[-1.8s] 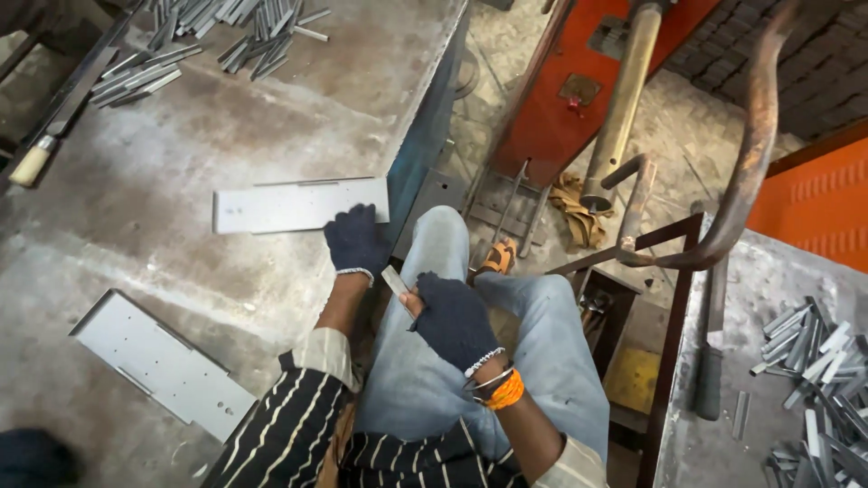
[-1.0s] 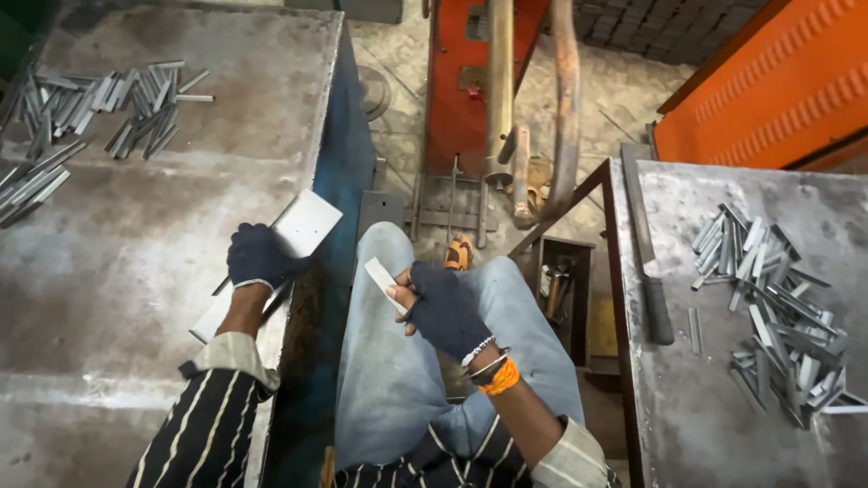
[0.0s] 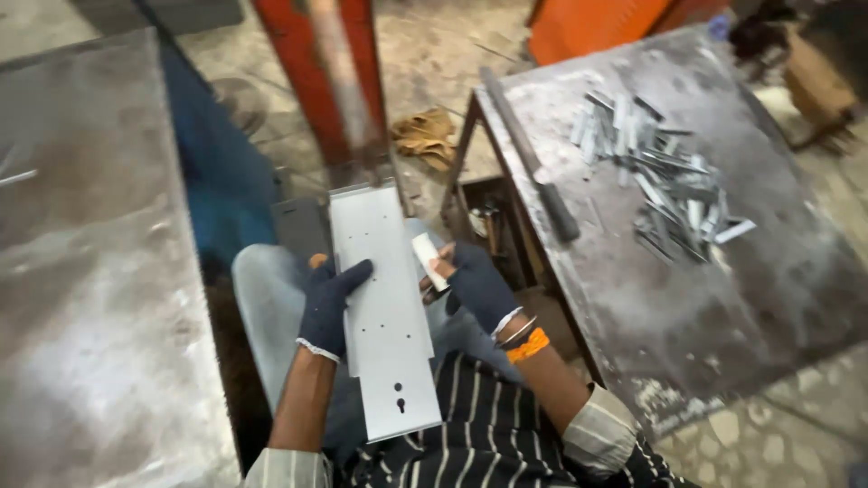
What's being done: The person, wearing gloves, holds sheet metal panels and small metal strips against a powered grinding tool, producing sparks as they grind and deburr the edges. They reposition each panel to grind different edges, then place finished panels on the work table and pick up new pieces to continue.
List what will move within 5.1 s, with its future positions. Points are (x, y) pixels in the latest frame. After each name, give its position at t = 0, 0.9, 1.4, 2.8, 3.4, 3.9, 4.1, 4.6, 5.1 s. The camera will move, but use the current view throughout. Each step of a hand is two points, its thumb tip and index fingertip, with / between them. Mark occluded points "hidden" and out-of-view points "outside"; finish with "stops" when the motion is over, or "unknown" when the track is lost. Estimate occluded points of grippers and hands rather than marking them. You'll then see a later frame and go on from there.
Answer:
grey sheet metal panel with holes: (384, 312) (505, 245) (469, 259) (394, 266) (234, 310) (212, 305) (167, 273) (174, 256) (198, 278)
small flat metal piece: (430, 260) (554, 203) (478, 229) (452, 253) (382, 247) hidden hidden hidden hidden
left hand: (366, 266)/(367, 257) (450, 238)/(451, 227) (447, 256)/(442, 237) (396, 266)/(379, 237) (325, 269)/(315, 238) (326, 258)/(317, 231) (302, 217)/(297, 189) (298, 196)/(299, 172) (311, 223)/(313, 201)
right hand: (435, 262)/(435, 267) (544, 217)/(556, 224) (480, 242)/(486, 236) (443, 255)/(442, 229) (368, 255)/(386, 259) (366, 239)/(386, 245) (363, 231)/(383, 229) (367, 240)/(378, 234) (383, 260)/(382, 245)

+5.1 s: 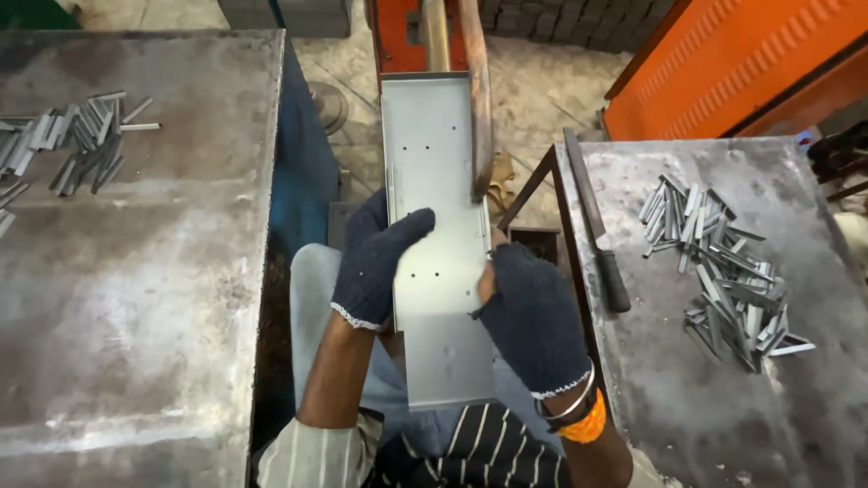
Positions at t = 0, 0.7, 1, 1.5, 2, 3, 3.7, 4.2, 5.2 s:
grey sheet metal panel with holes: (438, 241) (363, 262) (305, 270) (325, 307) (303, 297) outside hidden hidden hidden
grey sheet metal panel with holes: hidden hidden hidden (116, 296) (116, 296) (116, 296) (180, 287) (236, 316) (555, 314)
small flat metal piece: hidden (414, 259) (388, 313) (346, 310) (315, 327) (291, 327) (306, 304) (309, 303) hidden
left hand: (426, 221)/(428, 203) (361, 259)/(350, 238) (301, 259)/(290, 241) (303, 263)/(311, 254) (292, 268)/(309, 264) (208, 343)/(164, 340) (244, 302)/(173, 269) (273, 303)/(226, 318) (508, 288)/(512, 274)
right hand: (485, 271)/(487, 258) (404, 261)/(431, 278) (407, 334)/(423, 339) (356, 320)/(388, 310) (340, 342)/(349, 333) (281, 344)/(311, 337) (295, 320)/(315, 315) (300, 318)/(316, 314) (599, 273)/(614, 283)

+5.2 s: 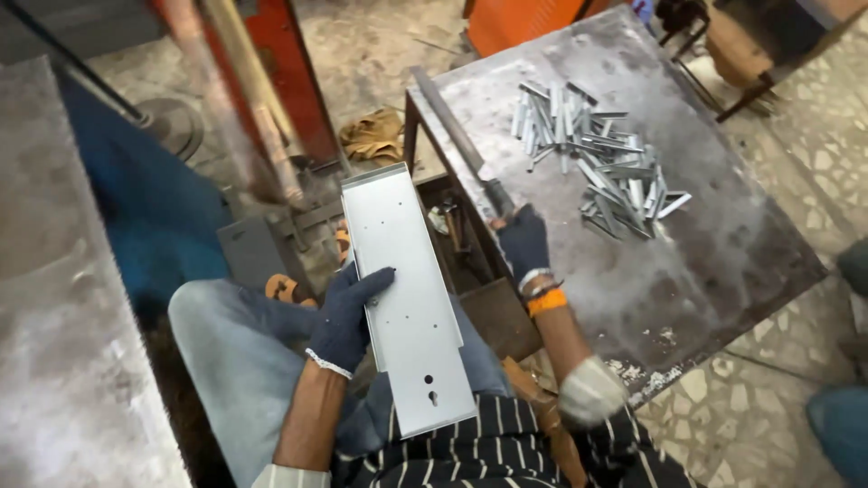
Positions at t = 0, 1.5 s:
grey sheet metal panel with holes: (407, 298) (432, 272)
right hand: (488, 217)/(505, 222) (526, 205)/(535, 199)

